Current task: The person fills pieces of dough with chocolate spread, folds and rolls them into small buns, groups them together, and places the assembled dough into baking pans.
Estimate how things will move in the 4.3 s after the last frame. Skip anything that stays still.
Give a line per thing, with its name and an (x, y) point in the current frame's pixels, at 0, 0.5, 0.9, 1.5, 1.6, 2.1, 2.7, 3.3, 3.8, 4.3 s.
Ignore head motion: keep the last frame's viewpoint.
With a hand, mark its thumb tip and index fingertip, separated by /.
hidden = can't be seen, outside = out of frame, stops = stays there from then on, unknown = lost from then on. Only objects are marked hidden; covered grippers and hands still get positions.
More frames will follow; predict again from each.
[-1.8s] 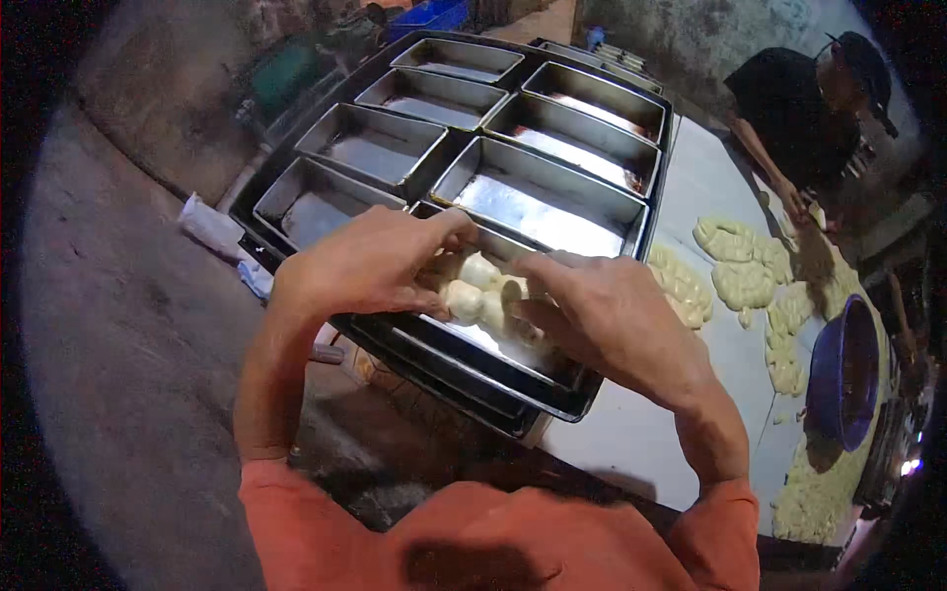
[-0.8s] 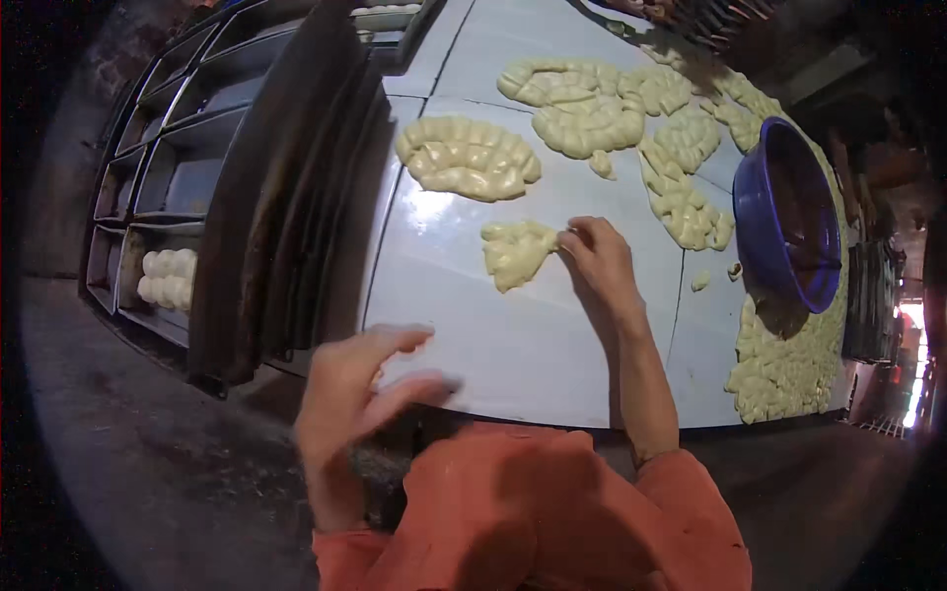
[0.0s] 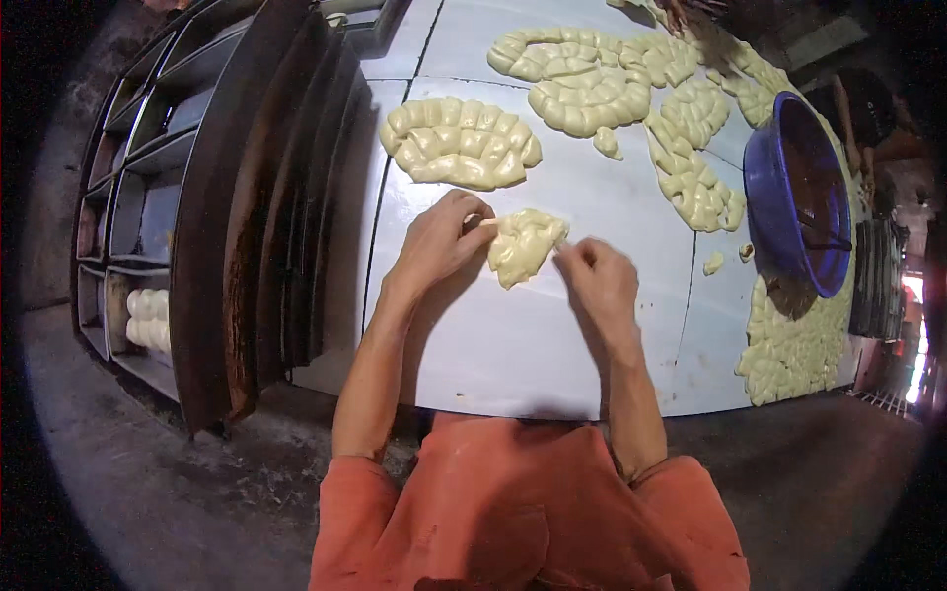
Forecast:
irregular lump of dough: (524, 244) (528, 251) (472, 287) (494, 290) (495, 287) (491, 283) (454, 276) (473, 286) stops
small dough bun: hidden hidden hidden hidden hidden (546, 265) (549, 279) (626, 289) (739, 306) (777, 221)
left hand: (498, 228)/(487, 211) (529, 232)/(515, 229) (433, 302)/(422, 293) (482, 273)/(491, 249) (482, 270)/(492, 246) (513, 275)/(515, 259) (521, 282)/(527, 260) (614, 284)/(609, 259) (754, 328)/(737, 247) (707, 274)/(694, 255)
right hand: (561, 246)/(572, 256) (544, 265)/(549, 265) (535, 253)/(547, 236) (536, 275)/(539, 270) (554, 264)/(548, 258) (537, 266)/(535, 250) (535, 282)/(539, 276) (631, 273)/(623, 262) (757, 291)/(746, 282) (776, 218)/(772, 216)

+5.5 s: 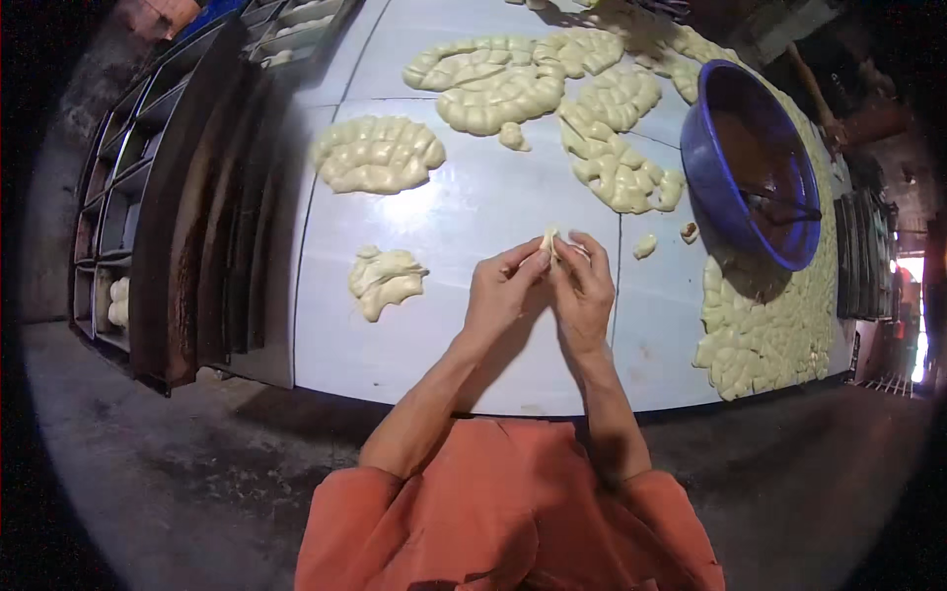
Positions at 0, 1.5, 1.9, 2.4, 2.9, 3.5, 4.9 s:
irregular lump of dough: (385, 281) (385, 281) (401, 270) (388, 276) (392, 264) (387, 269) (378, 276)
small dough bun: (550, 244) (510, 299) stops
small dough bun: hidden hidden hidden hidden (429, 258) (421, 259) (683, 259)
left hand: (540, 248)/(547, 240) (445, 280)/(434, 256) (389, 270)/(387, 234) (385, 236)/(384, 232) (400, 266)/(397, 223) (408, 261)/(408, 250) (681, 292)/(653, 218)
right hand: (552, 265)/(557, 238) (512, 305)/(522, 283) (408, 266)/(418, 242) (420, 278)/(429, 268) (421, 259)/(434, 246) (414, 262)/(416, 257) (715, 234)/(705, 221)

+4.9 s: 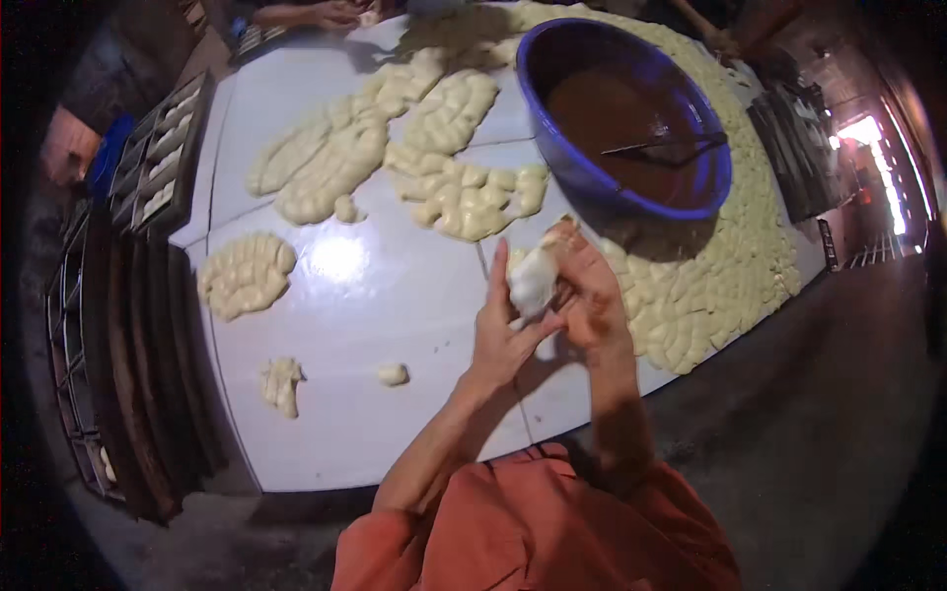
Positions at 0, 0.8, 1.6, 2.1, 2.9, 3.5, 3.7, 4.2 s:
small dough bun: (531, 281) (602, 154) (428, 283) (395, 322) (389, 325) (391, 347) stops
left hand: (552, 311)/(497, 241) (511, 298)/(507, 279) (393, 281)/(410, 275) (374, 288)/(387, 277) (380, 319)/(390, 305) (277, 383)/(261, 366) (283, 382)/(265, 364) (304, 374)/(266, 330)
right hand: (564, 235)/(551, 223) (597, 152)/(594, 154) (441, 310)/(434, 255) (390, 318)/(389, 298) (388, 314)/(396, 305) (334, 359)/(333, 334) (295, 365)/(286, 343) (295, 352)/(295, 349)

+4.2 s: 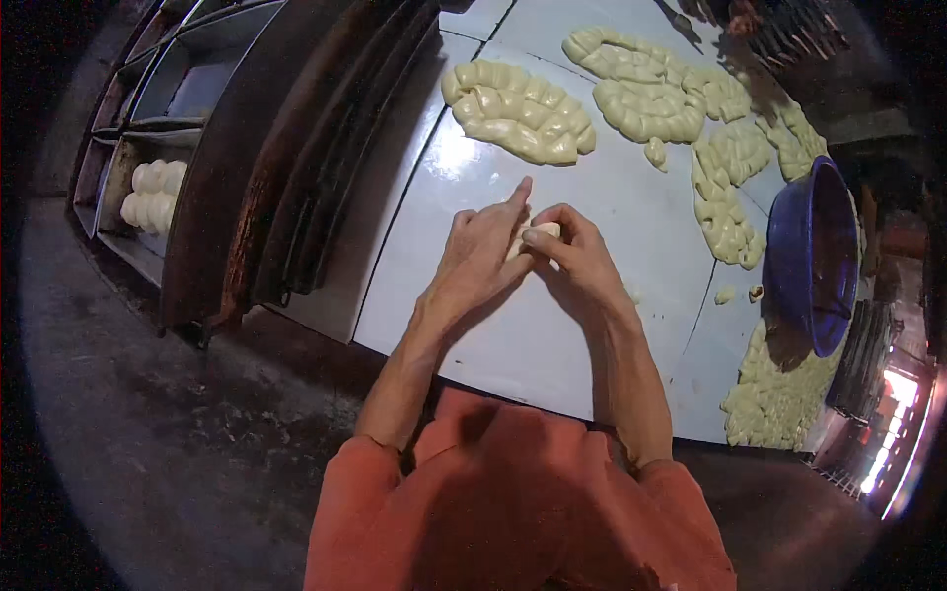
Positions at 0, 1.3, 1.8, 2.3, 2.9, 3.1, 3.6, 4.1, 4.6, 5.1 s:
irregular lump of dough: (519, 239) (496, 245) stops
small dough bun: (545, 233) (657, 268) (766, 322) (808, 283) (808, 292) (768, 297) (698, 264) (700, 278) (682, 302) (634, 314)
left hand: (530, 252)/(522, 182) (623, 288)/(610, 226) (754, 334)/(757, 268) (733, 331)/(731, 313) (765, 303)/(756, 298) (746, 275)/(744, 279) (691, 263)/(682, 242) (688, 274)/(685, 262) (670, 291)/(668, 281) (571, 264)/(562, 235)
right hand: (542, 226)/(535, 221) (654, 265)/(646, 242) (743, 317)/(749, 297) (806, 265)/(803, 264) (817, 268)/(810, 265) (780, 290)/(773, 274) (689, 271)/(693, 258) (681, 288)/(696, 265) (676, 293)/(682, 288) (641, 309)/(642, 297)

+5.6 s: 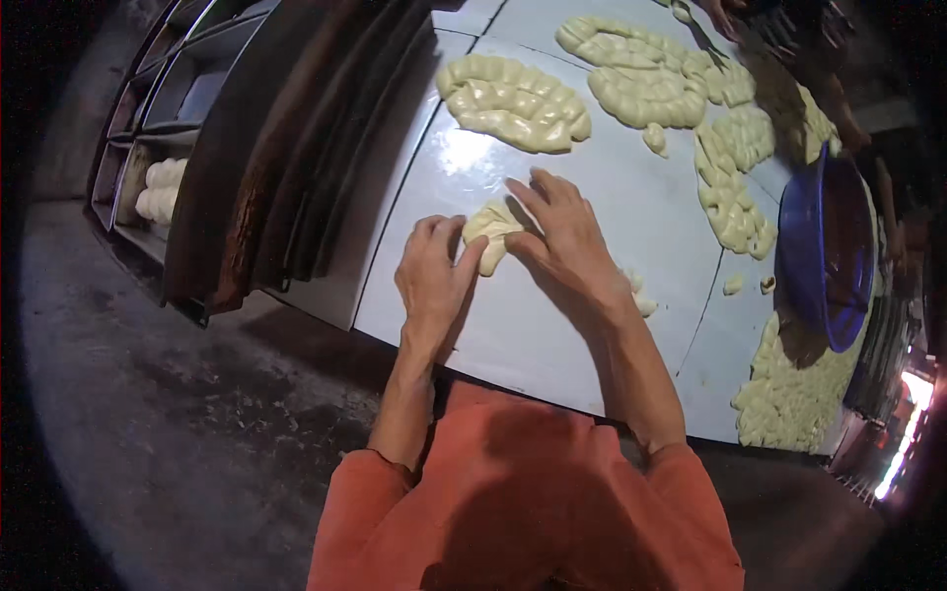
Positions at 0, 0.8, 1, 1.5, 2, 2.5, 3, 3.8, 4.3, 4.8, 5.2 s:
irregular lump of dough: (490, 233) (518, 233) (516, 235) stops
small dough bun: hidden (558, 222) (544, 229) (560, 226) (631, 232) (704, 278) (830, 281) (806, 281) (694, 264) (668, 265) (676, 276)
left hand: (476, 236)/(456, 217) (531, 240)/(529, 221) (534, 243)/(524, 205) (539, 235)/(545, 215) (577, 266)/(558, 189) (705, 275)/(694, 220) (745, 330)/(754, 286) (775, 285)/(770, 280) (682, 247)/(678, 241) (683, 238)/(673, 233) (674, 263)/(677, 255)
right hand: (525, 225)/(528, 199) (548, 216)/(546, 213) (552, 207)/(544, 209) (554, 226)/(555, 217) (639, 230)/(632, 204) (695, 278)/(705, 266) (842, 278)/(839, 271) (822, 263)/(815, 256) (690, 279)/(710, 248) (678, 275)/(672, 251) (690, 265)/(694, 256)

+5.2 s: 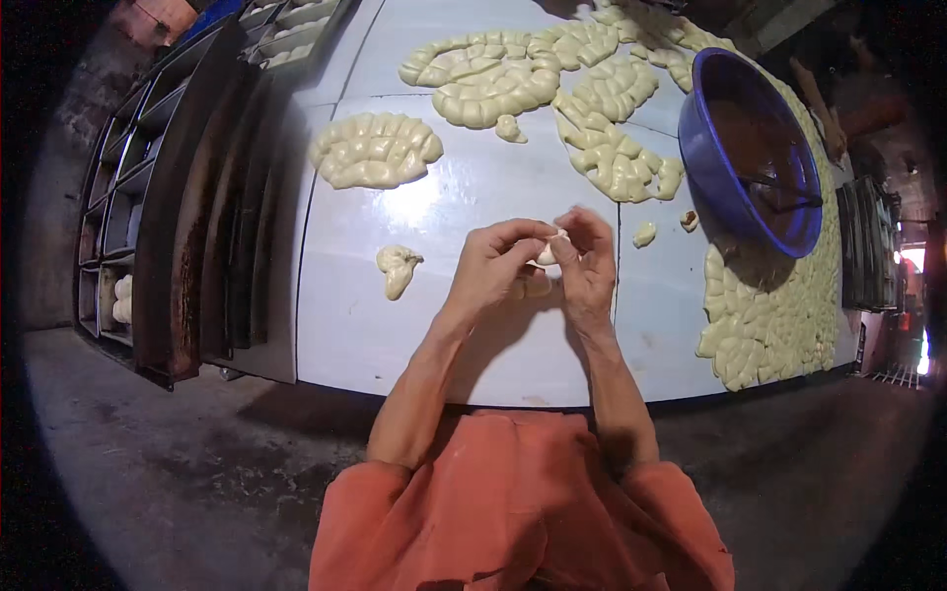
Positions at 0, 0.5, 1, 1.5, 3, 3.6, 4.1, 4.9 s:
small dough bun: (550, 248) (556, 257) (539, 266) stops
small dough bun: hidden hidden hidden hidden (495, 241) (660, 255) (743, 190) (737, 201)
left hand: (543, 237)/(550, 229) (538, 252)/(529, 224) (500, 300)/(493, 252) (410, 276)/(378, 260) (493, 275)/(471, 233) (682, 275)/(657, 196) (649, 247)/(642, 223) (693, 238)/(691, 230)
right hand: (558, 233)/(562, 222) (554, 259)/(556, 235) (540, 265)/(545, 238) (400, 250)/(404, 238) (498, 237)/(489, 215) (676, 241)/(669, 227) (744, 173)/(744, 168) (751, 169)/(745, 169)

